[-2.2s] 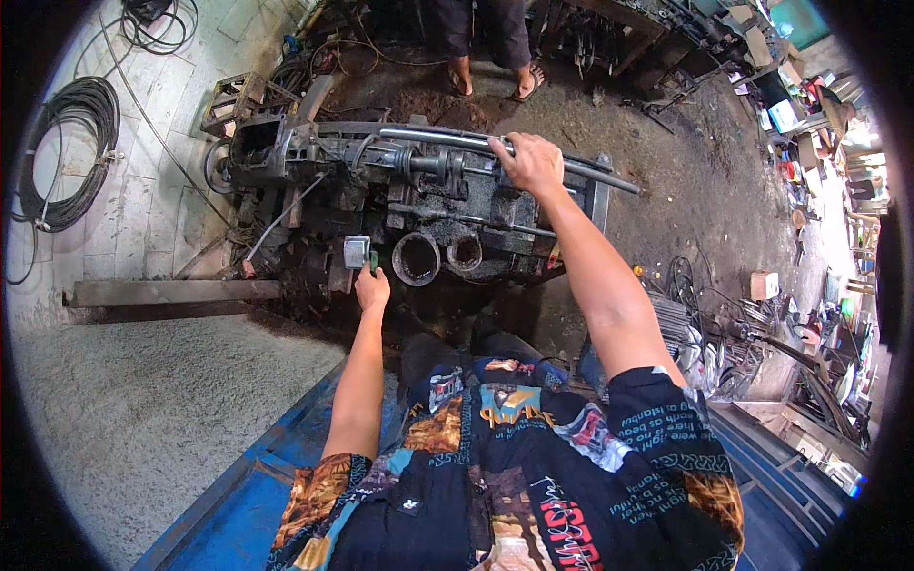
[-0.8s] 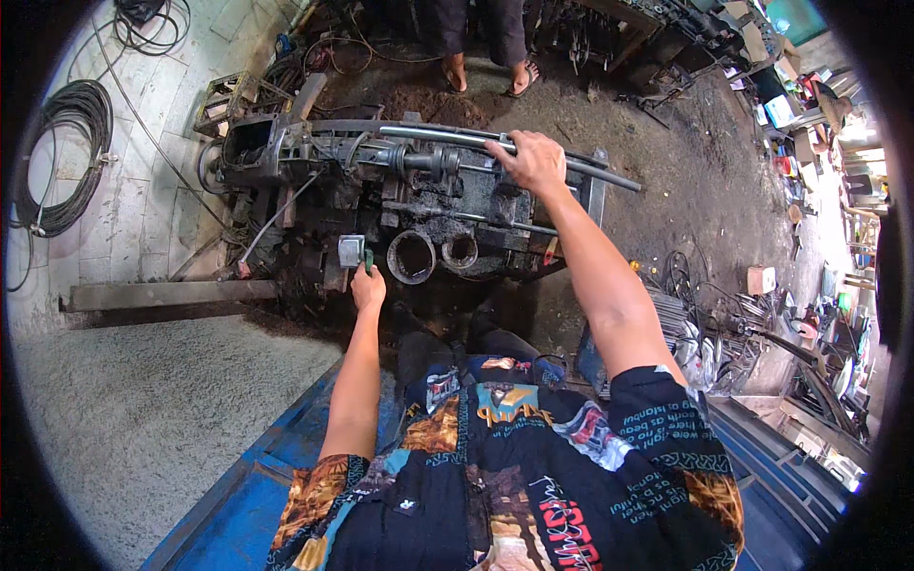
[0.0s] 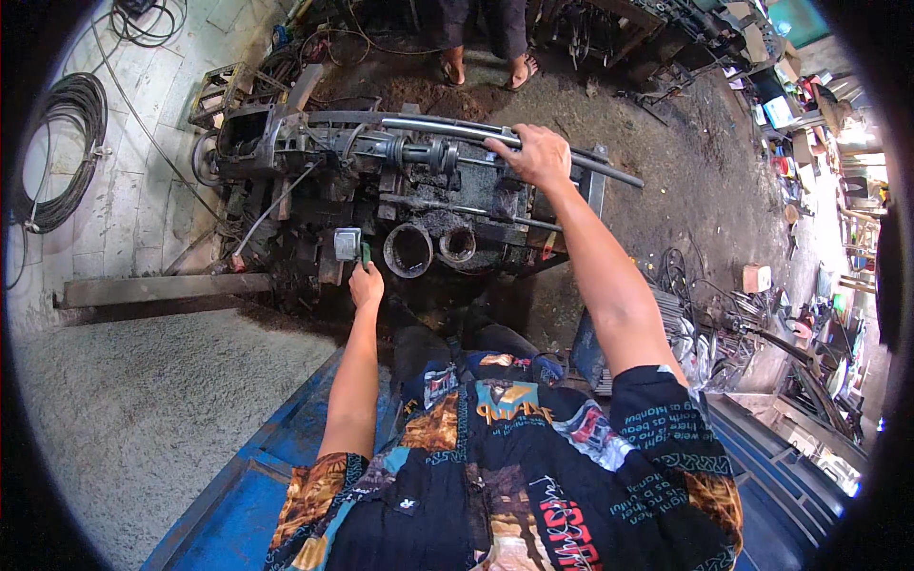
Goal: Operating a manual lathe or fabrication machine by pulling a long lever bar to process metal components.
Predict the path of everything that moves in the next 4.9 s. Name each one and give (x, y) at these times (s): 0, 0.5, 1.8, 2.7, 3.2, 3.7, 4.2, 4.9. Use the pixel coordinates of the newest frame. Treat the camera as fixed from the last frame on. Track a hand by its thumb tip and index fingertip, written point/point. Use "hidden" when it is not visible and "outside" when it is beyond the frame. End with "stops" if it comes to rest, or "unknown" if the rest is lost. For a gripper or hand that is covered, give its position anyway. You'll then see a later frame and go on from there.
long steel pipe: (511, 140) (513, 140) (520, 141) (526, 143) (526, 142) (557, 149) (568, 158) (561, 158)
left hand: (369, 260)/(362, 261) (370, 261)/(364, 262) (369, 264)/(363, 266) (377, 281)/(371, 281) (384, 292)/(371, 294) (384, 221)/(366, 207) (477, 146)/(464, 130) (471, 143)/(466, 136)
right hand: (490, 142)/(518, 137) (492, 142)/(520, 139) (501, 144)/(528, 139) (516, 147)/(542, 141) (528, 153)/(540, 138) (576, 143)/(590, 116) (646, 179)/(627, 185) (644, 177)/(638, 177)

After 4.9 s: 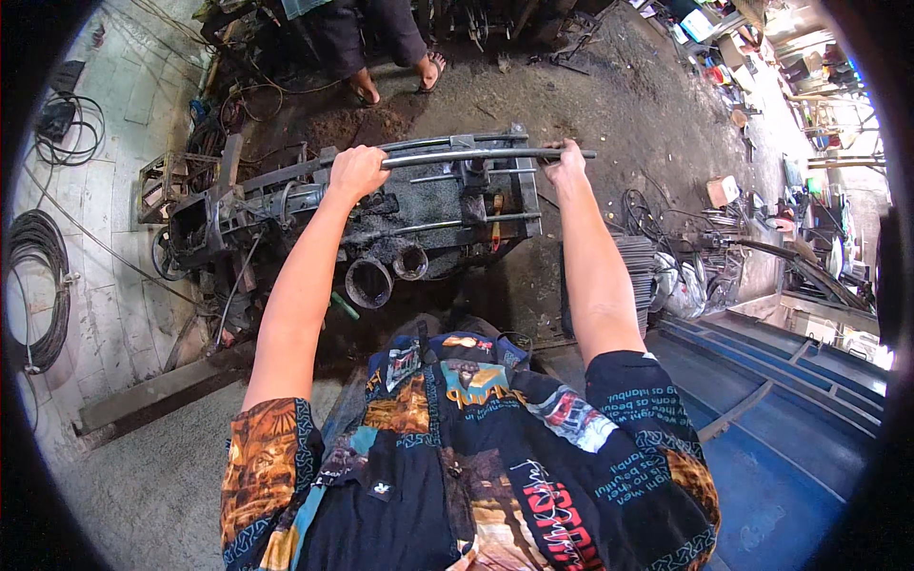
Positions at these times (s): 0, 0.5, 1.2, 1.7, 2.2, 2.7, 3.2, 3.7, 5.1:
long steel pipe: (474, 154) (470, 157) (453, 157) (461, 153) (430, 158) stops
thin metal rod: (234, 287) (234, 287) (234, 287) (234, 287) (234, 290) (228, 288) (167, 292) (192, 280) (177, 266)
metal pulley wheel: (166, 253) (166, 253) (166, 253) (166, 253) (166, 253) (161, 257) (183, 251) (187, 246) (179, 251)
left hand: (385, 172)/(379, 166) (380, 173)/(380, 164) (353, 188)/(344, 164) (341, 303)/(328, 293) (236, 321)/(231, 314) (167, 273)/(160, 267) (156, 232)/(160, 233) (164, 232)/(172, 232) (154, 235)/(159, 230)
right hand: (564, 140)/(558, 142) (559, 142)/(557, 140) (476, 162)/(482, 161) (445, 164)/(462, 145) (364, 182)/(370, 177) (257, 262)/(258, 270) (203, 273)/(206, 274) (220, 259)/(230, 264) (208, 249)/(218, 254)

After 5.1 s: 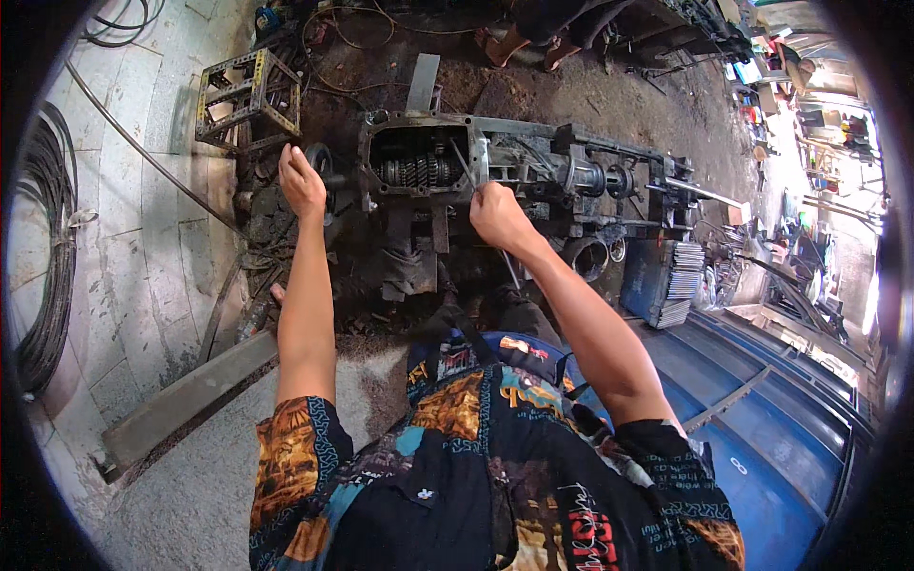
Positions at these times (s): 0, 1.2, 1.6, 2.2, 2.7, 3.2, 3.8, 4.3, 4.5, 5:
thin metal rod: (487, 214) (485, 227) (486, 222) (487, 231) (486, 227) (488, 226) (493, 231) stops
grey rag: (407, 268) (407, 268) (407, 268) (407, 268) (407, 268) (407, 268) (396, 260) (395, 270) (359, 243) (299, 181)
left hand: (292, 147)/(287, 143) (294, 137)/(289, 139) (288, 141)/(281, 139) (302, 152)/(296, 166) (292, 160)/(304, 183) (293, 165)/(277, 161) (395, 261)/(370, 247) (344, 261)/(342, 256) (289, 219)/(282, 214) (312, 171)/(286, 185)
right hand: (475, 193)/(480, 202) (468, 208)/(460, 220) (469, 205)/(471, 214) (471, 207)/(468, 219) (472, 206)/(468, 222) (474, 206)/(470, 216) (475, 208)/(471, 221) stops

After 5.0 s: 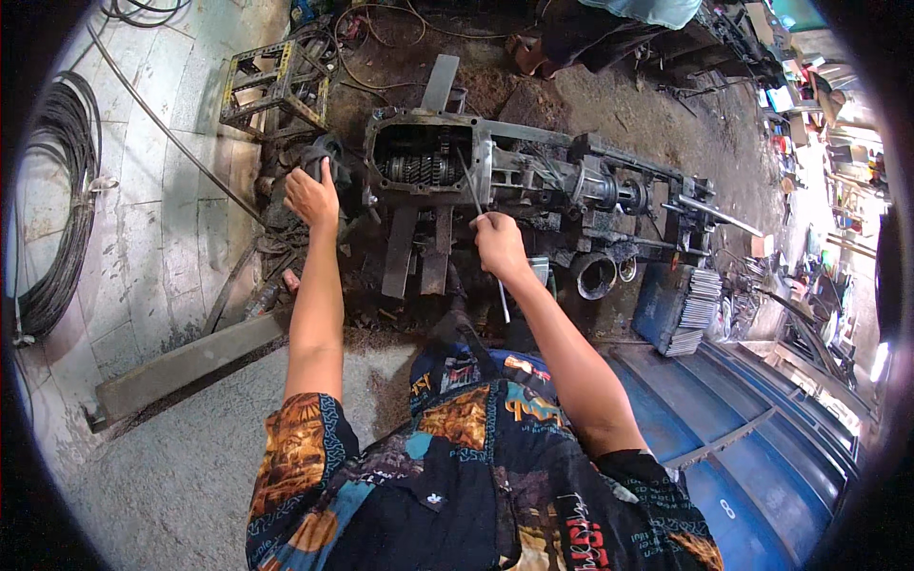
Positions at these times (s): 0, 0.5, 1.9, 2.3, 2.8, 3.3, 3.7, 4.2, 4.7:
thin metal rod: (487, 234) (479, 218) (436, 220) (454, 236) (493, 263) (502, 269) (526, 275) (589, 296) (582, 286)
grey rag: (308, 168) (307, 179) (308, 177) (310, 154) (366, 239) hidden hidden hidden hidden
left hand: (325, 161)/(299, 172) (323, 173)/(310, 187) (321, 170)/(309, 182) (314, 147)/(304, 161) (371, 236)/(361, 236) (424, 253)/(404, 232) (425, 253)/(401, 234) (465, 214)/(461, 185) (486, 218)/(481, 186)
right hand: (480, 217)/(475, 227) (478, 200)/(478, 212) (439, 201)/(438, 200) (450, 209)/(447, 211) (486, 230)/(481, 238) (490, 235)/(480, 244) (511, 247)/(499, 250) (570, 266)/(562, 250) (559, 244)/(553, 240)

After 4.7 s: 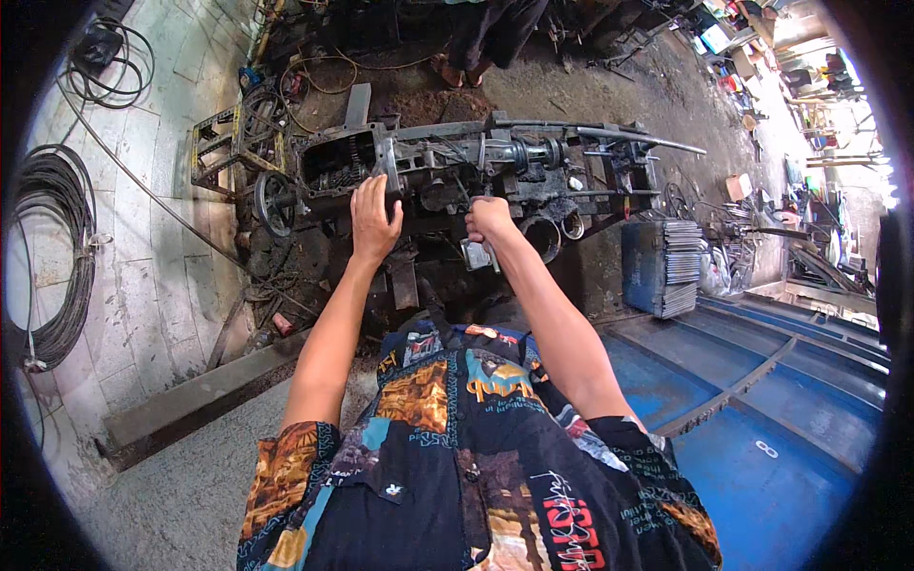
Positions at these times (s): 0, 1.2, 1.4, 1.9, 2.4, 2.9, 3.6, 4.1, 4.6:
long steel pipe: (643, 137) (643, 137) (643, 137) (643, 137) (643, 137) (634, 138) (626, 137) stops
green-handled switch lever: (501, 264) (501, 264) (501, 264) (501, 264) (492, 260) (517, 253) stops
thin metal rod: (478, 226) (458, 224) (446, 226) stops
left hand: (397, 202)/(384, 175) (432, 252)/(419, 242) (449, 269)/(439, 268) (474, 285)/(477, 280) (482, 263)/(496, 276) (497, 159)/(489, 163) (504, 116)/(495, 111) stops
right hand: (474, 209)/(466, 207) (579, 184)/(573, 184) (607, 178)/(601, 178) (648, 185)/(641, 182) (639, 146)/(634, 144) (620, 134)/(610, 132) (611, 135)/(597, 134) stops

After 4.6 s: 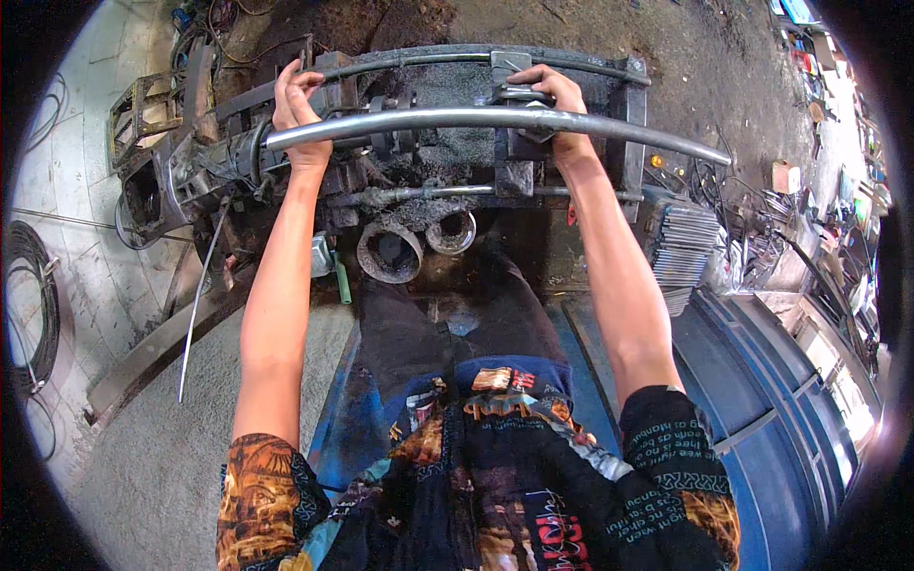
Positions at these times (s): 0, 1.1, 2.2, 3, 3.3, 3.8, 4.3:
small paintbrush: (571, 214) (571, 214) (579, 176) (442, 135) (441, 177) (440, 160) (450, 202)
left hand: (287, 85)/(299, 61) (295, 81)/(297, 59) (323, 240)/(308, 231) (357, 268)/(348, 251) stops
right hand: (538, 87)/(511, 83) (534, 86)/(506, 79) (564, 202)/(583, 196) (444, 181)/(456, 142) (447, 218)/(460, 174) (449, 203)/(461, 160) (455, 226)/(462, 186)

